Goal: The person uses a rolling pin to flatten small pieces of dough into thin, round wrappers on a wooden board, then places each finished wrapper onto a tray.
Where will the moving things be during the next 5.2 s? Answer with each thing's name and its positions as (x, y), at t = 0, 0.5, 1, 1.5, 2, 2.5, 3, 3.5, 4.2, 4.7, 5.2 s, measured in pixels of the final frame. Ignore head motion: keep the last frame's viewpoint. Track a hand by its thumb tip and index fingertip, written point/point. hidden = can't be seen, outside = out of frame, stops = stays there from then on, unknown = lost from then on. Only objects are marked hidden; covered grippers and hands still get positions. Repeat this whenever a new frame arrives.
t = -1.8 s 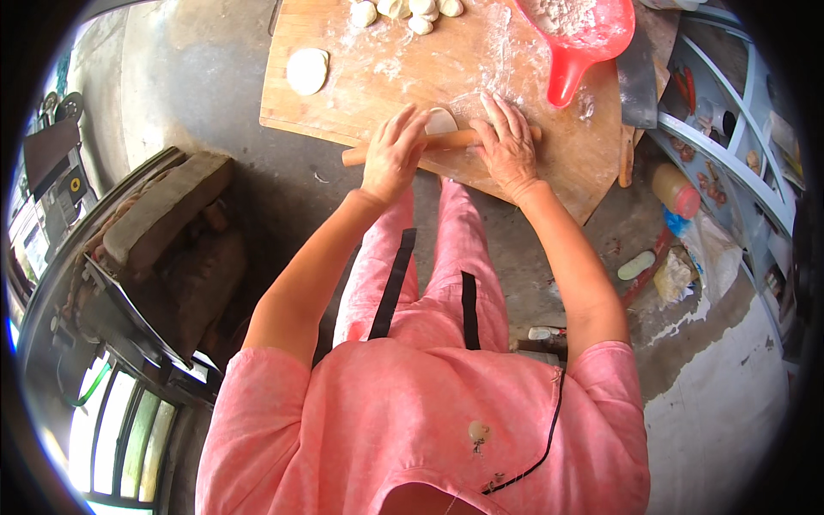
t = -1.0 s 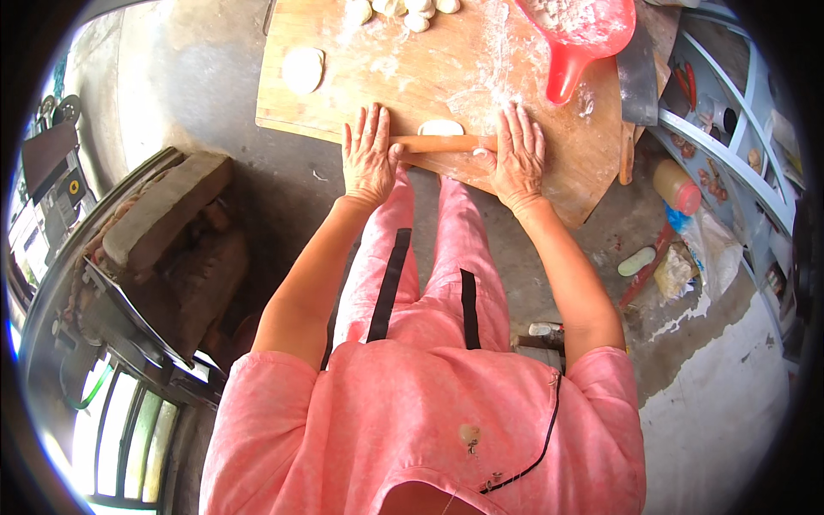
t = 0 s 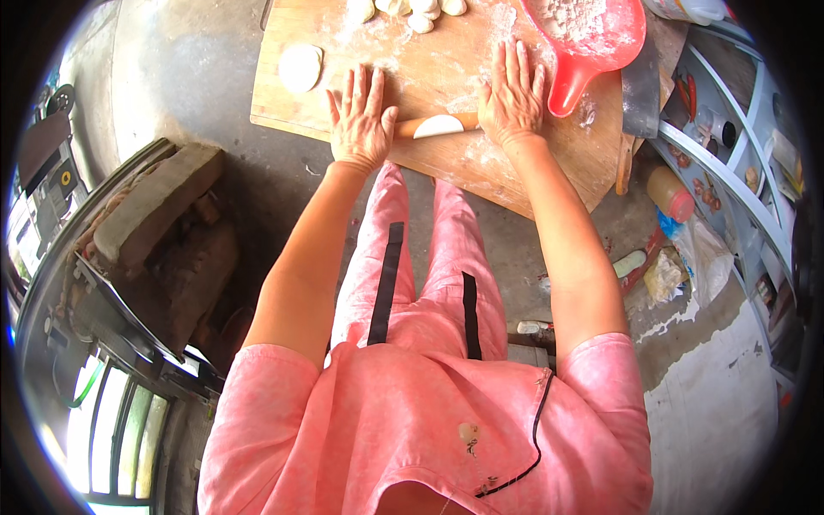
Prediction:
wooden rolling pin: (438, 125) (442, 148) (447, 159) (436, 157) (384, 184) (394, 184) (422, 197) (429, 199) (432, 166) (453, 146) (457, 132)
small dough piece: (438, 126) (441, 148) (442, 160) (436, 140) (373, 91) (321, 57) stops
small dough piece: (360, 10) (360, 10) (360, 10) (360, 10) (360, 10) (376, 25) (482, 111) (475, 120) (464, 136) stops
left hand: (394, 107)/(379, 69) (410, 158)/(391, 119) (415, 173)/(400, 130) (403, 155)/(411, 139) (357, 182)/(361, 175) (359, 183)/(366, 175) (393, 187)/(400, 181) (411, 191)/(420, 185) (407, 161)/(413, 154) (426, 160)/(417, 114) (439, 120)/(424, 73)
right hand: (479, 81)/(502, 43) (481, 126)/(502, 87) (465, 165)/(467, 121) (449, 144)/(455, 138) (382, 87)/(384, 72) (394, 50)/(377, 23) (484, 146)/(480, 112) (468, 102)/(508, 77) (497, 130)/(516, 92) (493, 158)/(522, 125) (504, 131)/(539, 105)

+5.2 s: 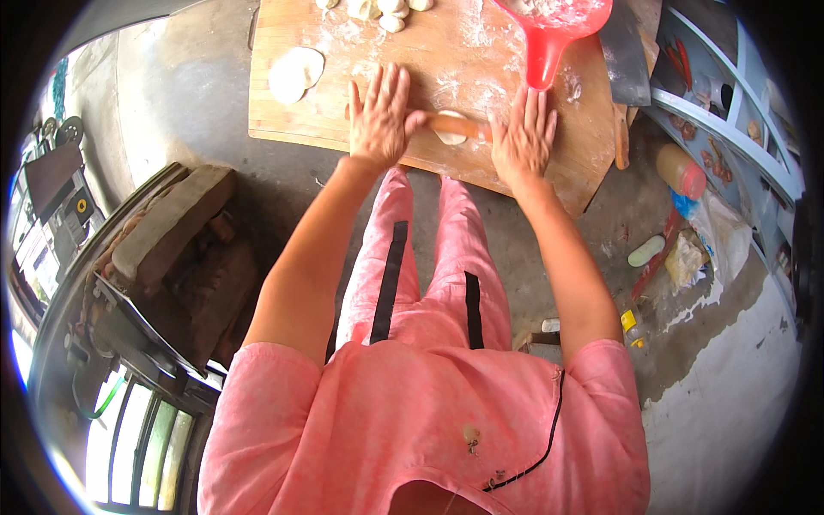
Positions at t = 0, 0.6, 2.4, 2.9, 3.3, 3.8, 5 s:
wooden rolling pin: (445, 124) (448, 128) (443, 139) (442, 135) (440, 111) (446, 150) (399, 186)
small dough piece: (449, 127) (450, 131) (441, 126) (442, 134) (441, 111) (442, 150) (302, 74)
left hand: (426, 114)/(406, 70) (425, 120)/(404, 75) (401, 146)/(382, 109) (409, 140)/(386, 101) (402, 91)/(378, 53) (407, 165)/(389, 124) (370, 189)/(375, 175)
right hand: (493, 117)/(525, 86) (493, 118)/(527, 88) (490, 144)/(511, 109) (494, 122)/(520, 86) (497, 76)/(521, 44) (474, 165)/(483, 123) (362, 43)/(354, 29)

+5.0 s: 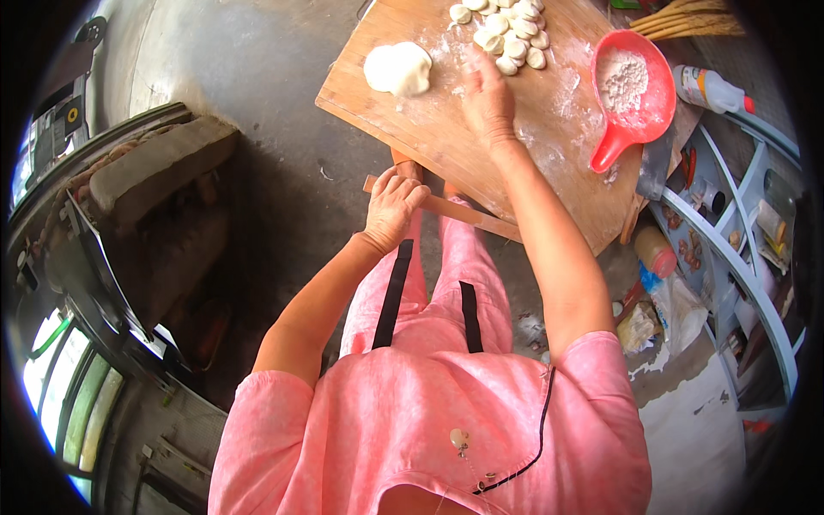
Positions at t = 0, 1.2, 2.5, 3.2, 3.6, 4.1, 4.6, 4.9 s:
wooden rolling pin: (445, 207) (481, 216) (506, 159) (513, 152) (501, 169) (502, 176) (490, 185) (499, 173)
small dough piece: hidden (549, 145) (509, 162) (505, 163) (498, 167) (505, 161) (490, 158) (494, 159)
left hand: (415, 201)/(428, 189) (450, 202)/(463, 197) (475, 147)/(487, 136) (488, 145)/(497, 104) (469, 173)/(482, 131) (475, 179)/(494, 153) (485, 152)/(492, 139) (454, 156)/(464, 120)
right hand: (472, 69)/(469, 53) (558, 153)/(558, 145) (539, 179)/(570, 158) (552, 147)/(585, 139) (530, 178)/(565, 166) (513, 195)/(535, 172) (505, 208)/(521, 197) (515, 195)/(543, 180)

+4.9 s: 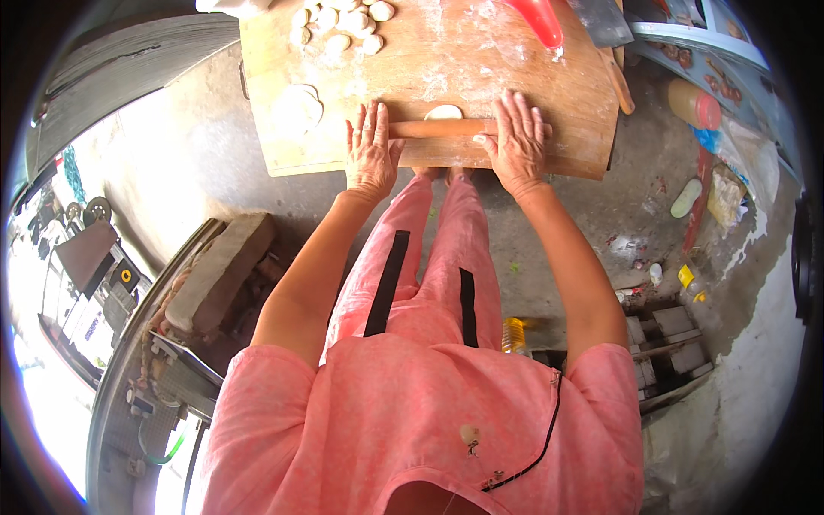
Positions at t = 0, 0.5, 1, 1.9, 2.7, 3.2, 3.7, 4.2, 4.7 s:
wooden rolling pin: (451, 127) (443, 105) (442, 114) (455, 129) (437, 170) (443, 165) (458, 166) (463, 163) (464, 162)
small dough piece: (444, 116) (446, 119) (447, 120) (449, 128) (336, 112) (309, 105) stops
small dough piece: (372, 44) (372, 44) (372, 44) (372, 44) (372, 44) (421, 57) (491, 86) (463, 75) (463, 75)
left hand: (401, 140)/(384, 105) (407, 114)/(376, 80) (411, 131)/(378, 97) (410, 161)/(410, 120) (394, 177)/(399, 164) (397, 171)/(404, 159) (404, 171)/(412, 160) (404, 172)/(412, 157) (406, 163)/(412, 152)
right hand: (484, 136)/(499, 104) (473, 70)/(494, 33) (467, 68)/(481, 29) (460, 135)/(445, 109) (359, 92)/(355, 75) (438, 63)/(419, 53) (500, 98)/(489, 83) (476, 62)/(467, 45) outside

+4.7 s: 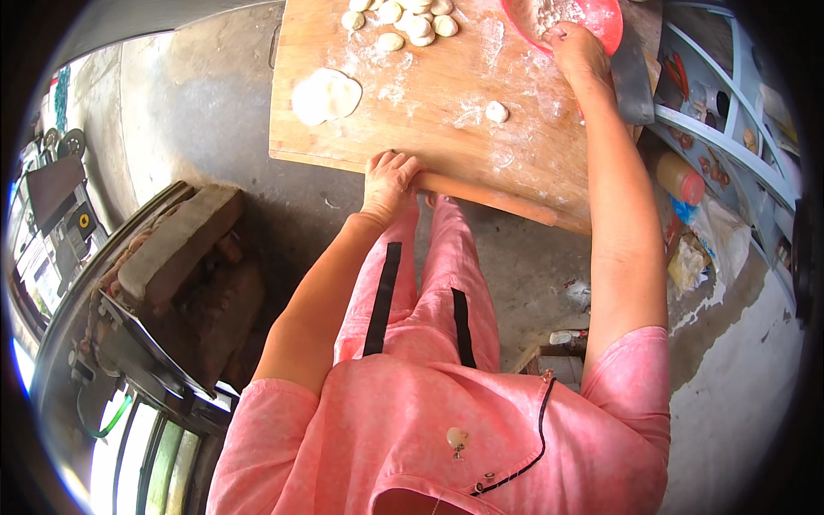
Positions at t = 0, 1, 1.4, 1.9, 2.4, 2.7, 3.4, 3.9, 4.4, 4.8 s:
wooden rolling pin: (469, 192) (460, 188) (465, 153) (476, 143) (481, 126) (475, 154) (480, 125) (480, 149) (490, 152) (476, 153)
small dough piece: (497, 112) (477, 135) (481, 136) (479, 134) (479, 138) (477, 150) (479, 141) (480, 148) (469, 129) (470, 136)
left hand: (411, 179)/(421, 170) (412, 177)/(422, 168) (422, 151)/(429, 139) (446, 143)/(435, 97) (452, 106)/(443, 63) (443, 167)/(433, 122) (449, 109)/(439, 64) (464, 155)/(472, 134) (462, 117)/(460, 118) (424, 126)/(417, 113)
right hand: (548, 33)/(555, 31) (487, 141)/(473, 130) (516, 154)/(534, 123) (511, 144)/(540, 116) (519, 103)/(554, 80) (509, 153)/(542, 124) (520, 92)/(554, 67) (502, 159)/(521, 116) (510, 157)/(512, 141) (499, 165)/(507, 144)

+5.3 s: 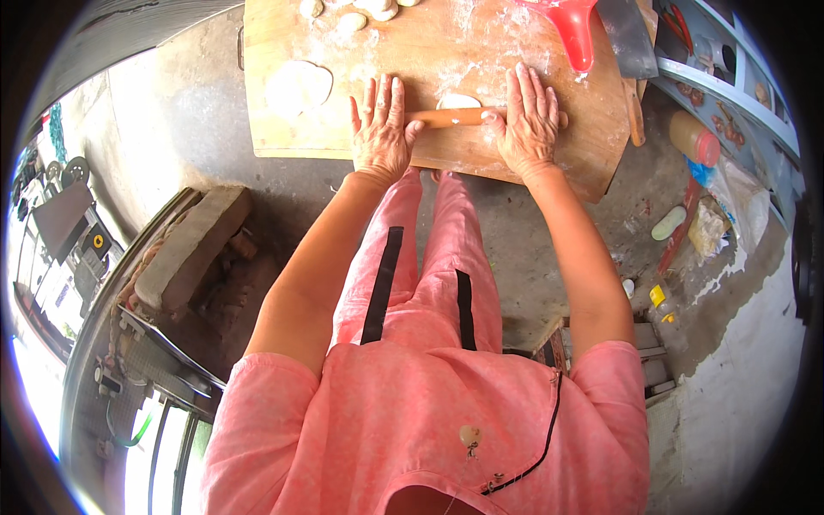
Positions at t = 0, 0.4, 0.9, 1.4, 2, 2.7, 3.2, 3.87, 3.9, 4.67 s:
wooden rolling pin: (461, 117) (460, 97) (462, 126) (460, 102) (462, 132) (444, 134) (428, 159) stops
small dough piece: (458, 104) (459, 111) (460, 126) (460, 109) (463, 130) (474, 100) (333, 98) (319, 95) (319, 95) hidden
small dough piece: hidden hidden hidden hidden hidden hidden hidden (356, 40) (373, 48) (495, 122)
left hand: (417, 121)/(398, 80) (414, 79)/(401, 40) (424, 142)/(408, 100) (420, 92)/(405, 51) (424, 150)/(416, 105) (404, 134)/(417, 120) (389, 155)/(395, 138) stops
right hand: (486, 111)/(514, 71) (491, 62)/(519, 28) (493, 121)/(520, 83) unknown

